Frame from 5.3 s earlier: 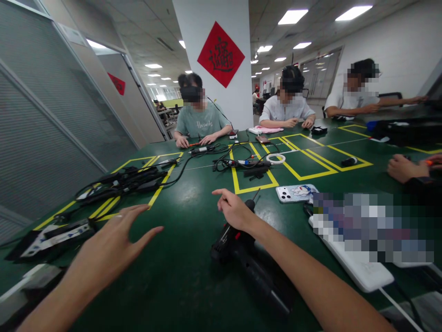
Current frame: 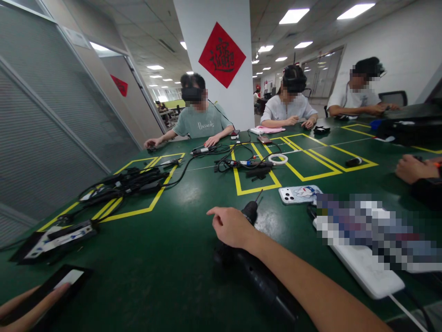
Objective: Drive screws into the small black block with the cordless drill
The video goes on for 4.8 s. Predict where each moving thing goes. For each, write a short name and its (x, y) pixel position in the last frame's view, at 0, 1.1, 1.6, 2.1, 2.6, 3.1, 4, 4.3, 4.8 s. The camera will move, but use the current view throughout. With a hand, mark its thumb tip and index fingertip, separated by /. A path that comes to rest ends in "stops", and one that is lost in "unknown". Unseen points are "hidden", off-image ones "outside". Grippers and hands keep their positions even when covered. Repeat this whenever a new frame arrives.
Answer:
small black block with white part: hidden hidden hidden (140, 233) (227, 195) (225, 197) (221, 195) stops
black and red cordless drill: (247, 262) (247, 262) (247, 262) (247, 262) (247, 262) (232, 244) (256, 235) (263, 238) (264, 241)
right hand: (216, 220)/(206, 216) (244, 207)/(232, 205) (247, 211)/(237, 210) (246, 213)/(236, 212) (245, 214)/(236, 210) (238, 264)/(239, 219) (242, 225)/(240, 227) (251, 232)/(246, 233) (254, 235)/(248, 237)

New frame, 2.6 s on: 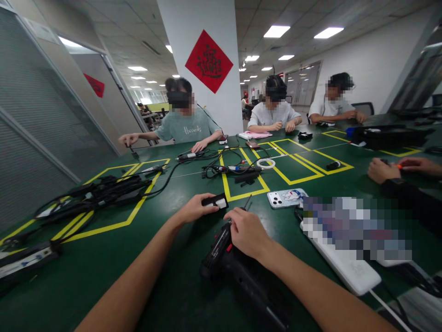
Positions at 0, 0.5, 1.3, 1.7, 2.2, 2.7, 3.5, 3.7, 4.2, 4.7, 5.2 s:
black and red cordless drill: (232, 265) (221, 256) (244, 246) (251, 248) (253, 251) (247, 253) (248, 247) (250, 252) stops
right hand: (234, 222)/(225, 218) (227, 277)/(228, 228) (230, 236)/(228, 237) (240, 242)/(234, 243) (243, 245)/(237, 247) (234, 246)/(232, 248) (233, 249)/(233, 247) stops

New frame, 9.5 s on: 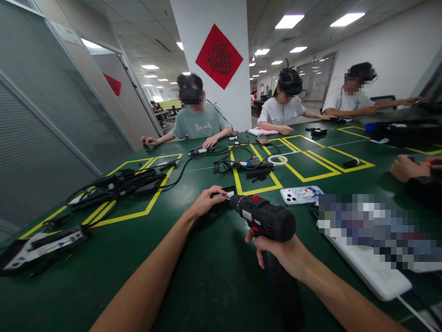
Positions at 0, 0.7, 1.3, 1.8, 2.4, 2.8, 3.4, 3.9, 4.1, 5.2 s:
right hand: (256, 244)/(249, 237) (259, 245)/(253, 246) (259, 244)/(253, 245) (256, 246)/(254, 246) (256, 248)/(253, 245) (255, 247)/(253, 246) (257, 248)/(255, 244) (257, 248)/(254, 243) (257, 248)/(256, 242) (257, 247)/(253, 248)

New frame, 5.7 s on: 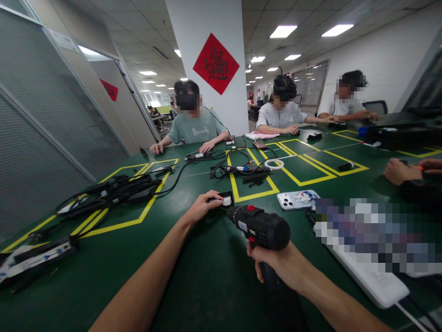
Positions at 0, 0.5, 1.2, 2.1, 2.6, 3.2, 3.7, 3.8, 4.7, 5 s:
right hand: (253, 255)/(249, 255) (253, 255)/(249, 255) (255, 253)/(250, 253) (256, 250)/(249, 250) (254, 248)/(248, 248) (252, 251)/(248, 252) (250, 249)/(244, 246) stops

